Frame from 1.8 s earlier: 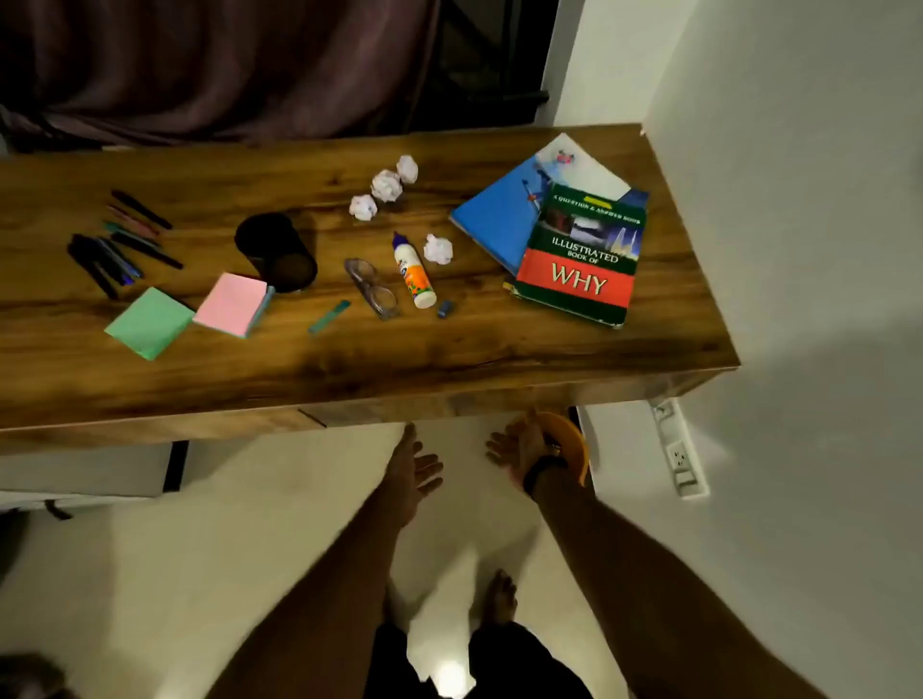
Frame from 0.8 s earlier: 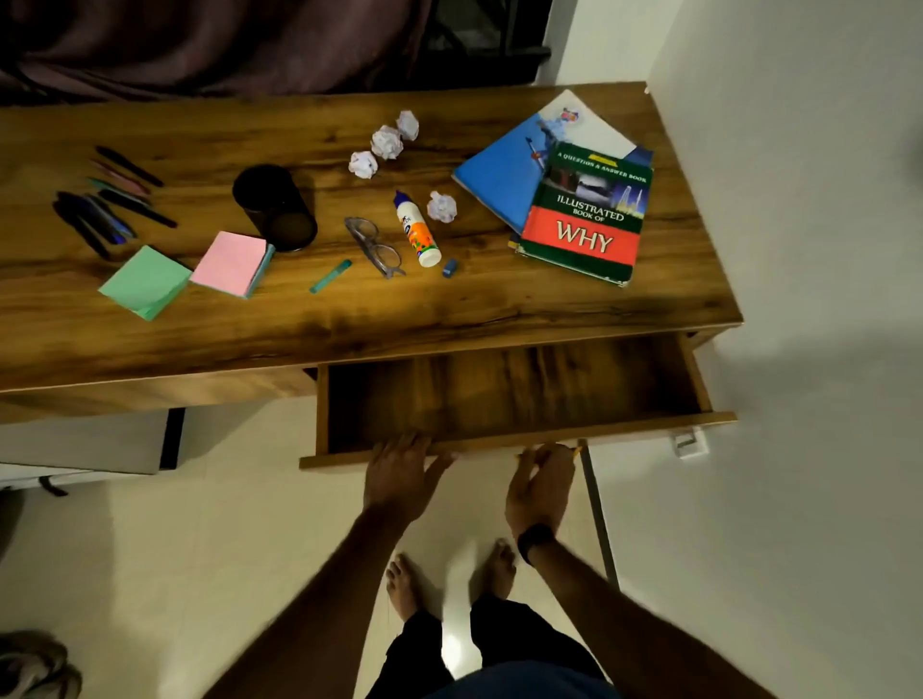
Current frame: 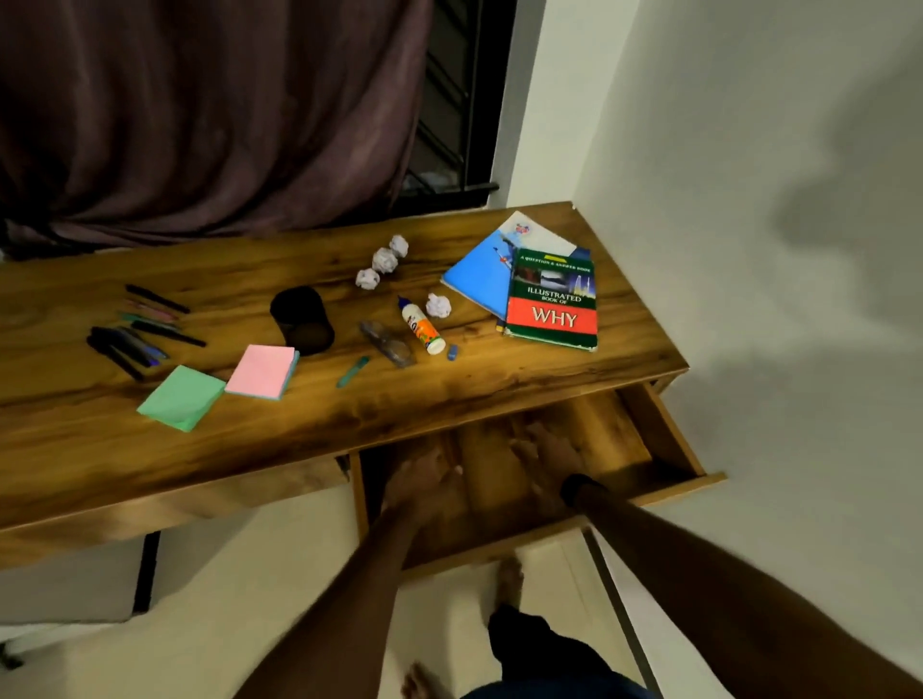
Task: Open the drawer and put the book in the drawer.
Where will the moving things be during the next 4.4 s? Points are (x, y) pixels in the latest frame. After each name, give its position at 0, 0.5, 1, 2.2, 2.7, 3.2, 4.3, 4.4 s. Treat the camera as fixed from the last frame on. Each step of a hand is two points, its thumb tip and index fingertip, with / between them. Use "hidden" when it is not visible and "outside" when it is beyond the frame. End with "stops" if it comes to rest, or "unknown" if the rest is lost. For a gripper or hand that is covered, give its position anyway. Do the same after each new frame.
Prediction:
green and red WHY book: (552, 298) (553, 295) (554, 297) (514, 495) (431, 505) (422, 503) stops
blue and white skier notebook: (498, 264) (498, 264) (498, 264) (498, 264) (498, 264) (498, 264) (524, 276) (531, 290)
dark blue sunset notebook: (585, 255) (585, 255) (585, 255) (585, 255) (585, 255) (585, 255) (567, 311) (578, 318)
left hand: (459, 467)/(439, 454) (511, 392)/(474, 365) (507, 384)/(472, 360) (429, 568)/(425, 567) (417, 608)/(410, 589) (446, 555)/(430, 512) (517, 276)/(492, 256) (524, 277)/(483, 260)
right hand: (511, 443)/(520, 431) (545, 313)/(587, 317) (573, 314)/(581, 318) (552, 492)/(554, 492) (474, 532)/(474, 507) (479, 548)/(468, 513) (574, 337)/(573, 331) (584, 343)/(588, 341)

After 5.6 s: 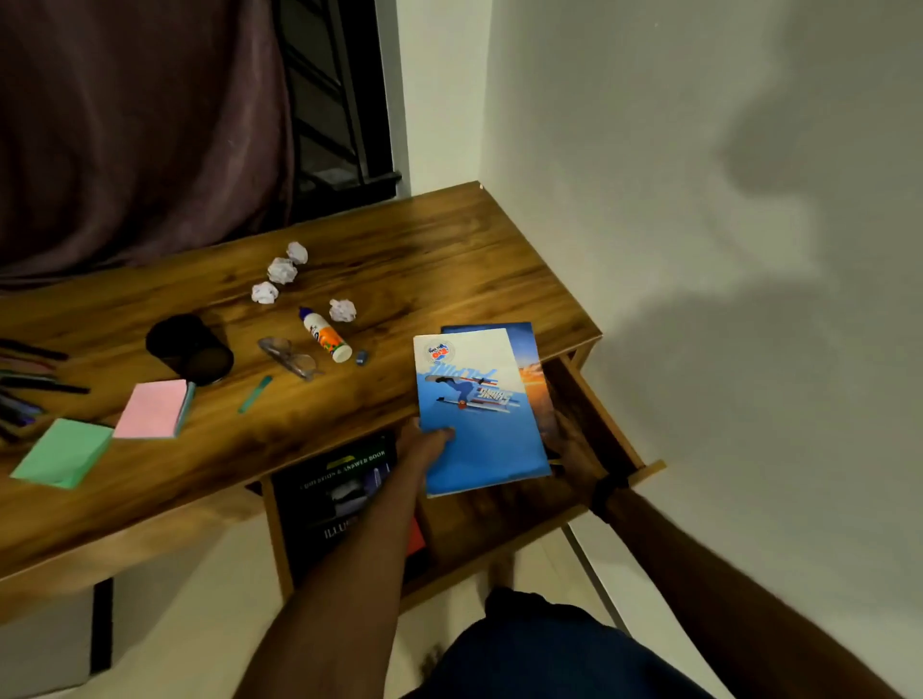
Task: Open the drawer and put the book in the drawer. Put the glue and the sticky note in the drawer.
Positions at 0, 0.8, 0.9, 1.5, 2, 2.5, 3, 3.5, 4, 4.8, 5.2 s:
blue and white skier notebook: (479, 411) (481, 458) (477, 466) (467, 474) (483, 429) (514, 514) (457, 463) (452, 475) (452, 475) (454, 483) (454, 483)
dark blue sunset notebook: (528, 378) (502, 384) (499, 385) (479, 389) (483, 432) (487, 476) (491, 521) hidden hidden hidden hidden
left hand: (456, 431)/(440, 422) (462, 464)/(444, 447) (455, 477)/(441, 466) (469, 539)/(433, 528) (463, 473)/(461, 465) (479, 555)/(472, 556) (451, 525)/(429, 496) (437, 542)/(413, 499) (459, 545)/(439, 504) (345, 437)/(305, 402) (307, 439)/(268, 411)
right hand: (536, 430)/(537, 410) (512, 444)/(515, 429) (518, 455)/(522, 447) (520, 486)/(521, 474) (521, 417)/(521, 405) (539, 499)/(538, 501) (489, 455)/(484, 435) (499, 493)/(504, 446) (489, 510)/(503, 457) (378, 410)/(376, 395) (317, 351)/(327, 311)

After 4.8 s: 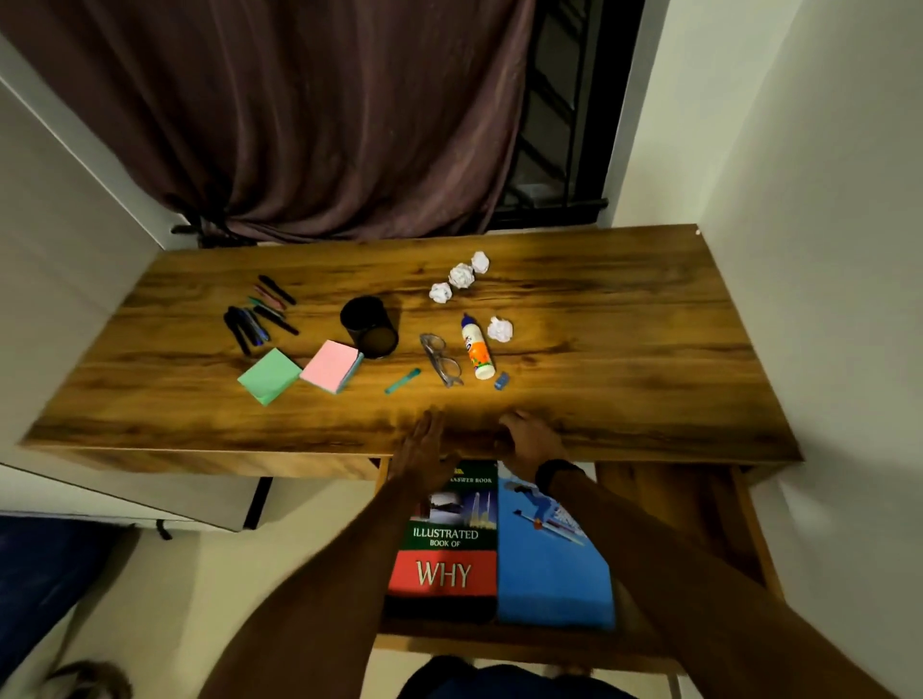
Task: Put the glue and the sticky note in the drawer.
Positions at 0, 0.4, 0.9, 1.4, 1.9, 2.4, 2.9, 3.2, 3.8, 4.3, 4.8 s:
white and orange glue bottle: (477, 347) (472, 343) (484, 337) (623, 542) (619, 574) stops
small flat green strip: (402, 380) (402, 380) (402, 380) (402, 380) (402, 380) (402, 380) (402, 380) (402, 380) (402, 380) (391, 390) (457, 465)
left hand: (459, 455)/(438, 407) (428, 441)/(407, 401) (421, 434)/(409, 395) (473, 473)/(446, 432) (544, 620)/(527, 557) (515, 532)/(506, 481) (446, 439)/(422, 406) (431, 440)/(413, 398) (407, 440)/(399, 400) (377, 453)/(375, 413) (462, 461)/(465, 479)
right hand: (497, 441)/(501, 425) (463, 364)/(486, 329) (468, 354)/(493, 328) (609, 550)/(648, 534) (603, 602)/(624, 552) (554, 507)/(573, 483) (488, 416)/(509, 378) (485, 398)/(498, 357) (444, 398)/(442, 386) (401, 386)/(405, 366) (471, 475)/(478, 455)

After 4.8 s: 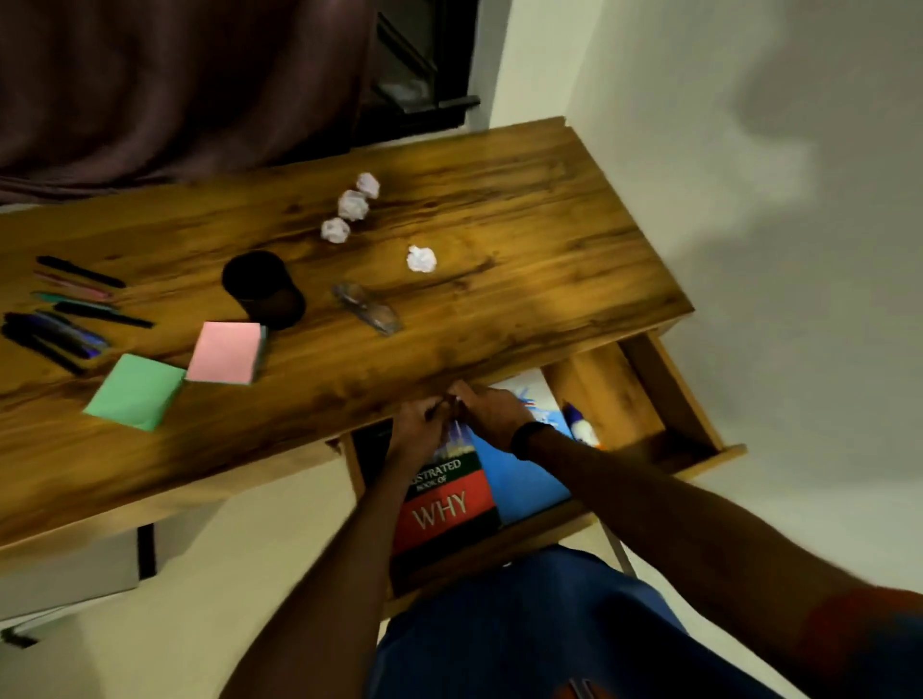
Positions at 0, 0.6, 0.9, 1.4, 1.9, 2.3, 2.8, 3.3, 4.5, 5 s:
small flat green strip: (437, 411) (581, 408) (603, 429) (610, 435) (626, 450) (625, 458) stops
pink sticky note pad: (226, 353) (226, 353) (226, 353) (226, 353) (226, 353) (226, 353) (226, 353) (226, 353) (231, 350) (256, 399)
green sticky note pad: (136, 392) (136, 392) (136, 392) (136, 392) (136, 392) (136, 392) (136, 392) (136, 392) (147, 386) (174, 382)
left hand: (443, 405)/(452, 421) (578, 412)/(584, 421) (606, 442)/(609, 448) (612, 438)/(600, 442) (582, 436)/(575, 438) (566, 440)/(560, 442) (508, 418)/(497, 407) (400, 427)/(357, 390) (180, 449)/(133, 418) (149, 388)/(102, 378)
right hand: (454, 415)/(454, 393) (623, 425)/(628, 416) (632, 452)/(630, 439) (622, 402)/(619, 407) (617, 424)/(612, 427) (613, 430)/(606, 434) (537, 383)/(534, 382) (425, 398)/(418, 369) (221, 411)/(224, 359) (231, 418)/(274, 386)

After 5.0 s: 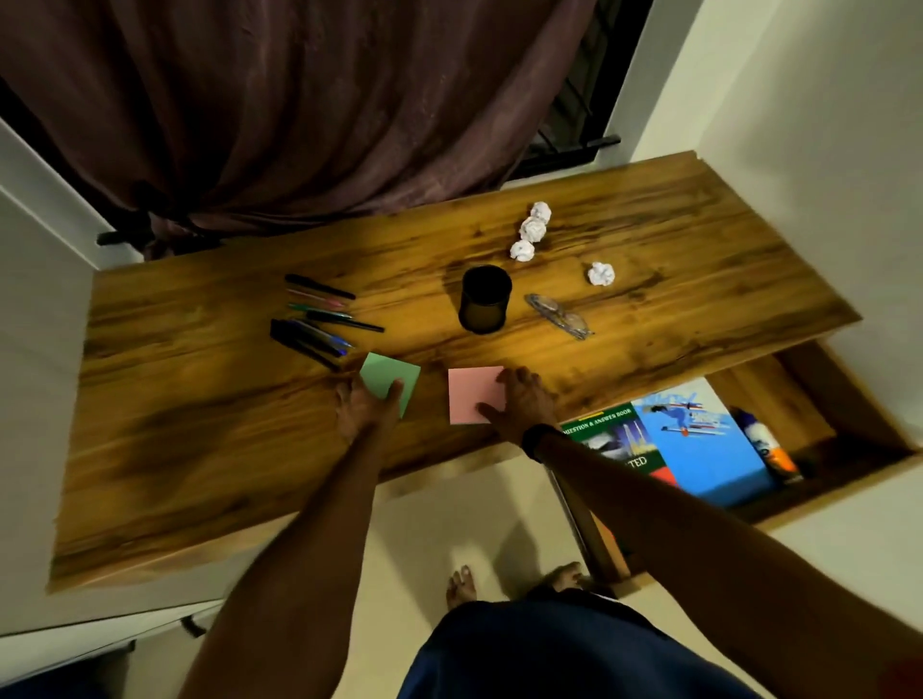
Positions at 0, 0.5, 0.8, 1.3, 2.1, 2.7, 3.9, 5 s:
pink sticky note pad: (476, 395) (518, 417) (649, 419) (845, 449) (865, 411) (881, 431) (898, 443) outside
green sticky note pad: (389, 382) (455, 411) (556, 422) (747, 456) hidden hidden hidden hidden
left hand: (406, 380)/(356, 374) (475, 426)/(410, 401) (549, 420)/(535, 406) (741, 438)/(730, 434) (818, 383)/(799, 394) (804, 476)/(773, 477) (805, 494)/(766, 484) (811, 521)/(762, 498)
right hand: (477, 407)/(503, 381) (515, 436)/(555, 417) (650, 432)/(654, 428) (841, 446)/(830, 432) (840, 410)/(837, 390) (848, 436)/(843, 401) (852, 442)/(847, 422) (817, 462)/(798, 421)

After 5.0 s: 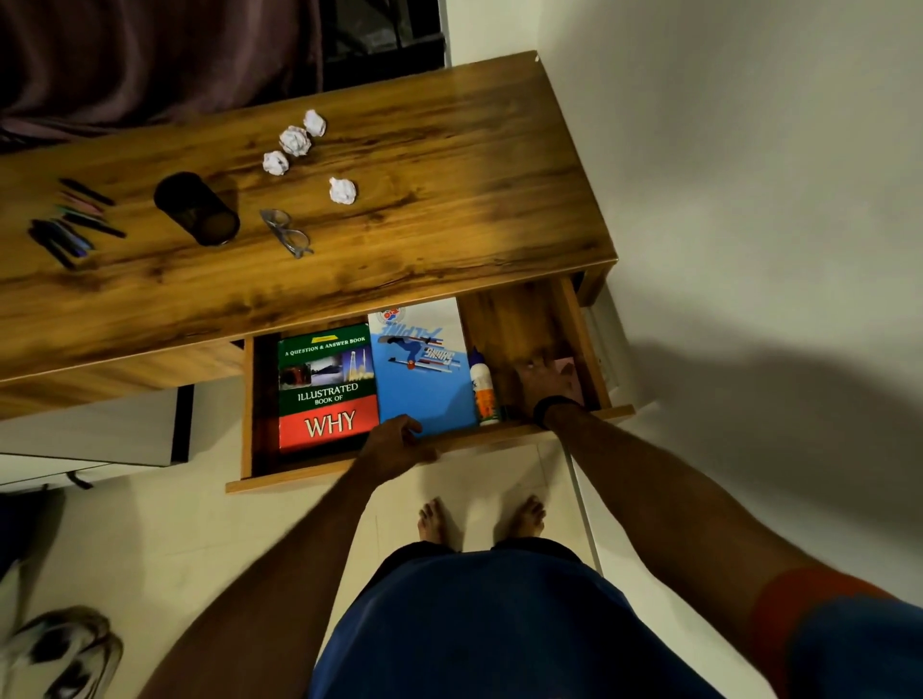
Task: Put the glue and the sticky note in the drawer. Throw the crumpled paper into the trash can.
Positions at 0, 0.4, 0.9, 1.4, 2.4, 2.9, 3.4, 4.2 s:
wooden desk drawer: (418, 378) (420, 380) (413, 361) (394, 334) (354, 290) stops
pink sticky note pad: (555, 383) (517, 363) (517, 363) (517, 363) hidden hidden hidden hidden
left hand: (439, 455)/(420, 429) (425, 461)/(391, 421) (395, 415)/(376, 425) (272, 324)/(339, 331) (311, 292)/(294, 284) (310, 300)/(274, 289) (262, 178)/(252, 166) (306, 166)/(292, 137)
right hand: (511, 405)/(516, 363) (458, 417)/(466, 387) (444, 400)/(466, 376) (436, 278)/(410, 316) (327, 283)/(341, 262) (335, 284)/(356, 239) (332, 208)/(325, 179) (323, 126)/(303, 90)

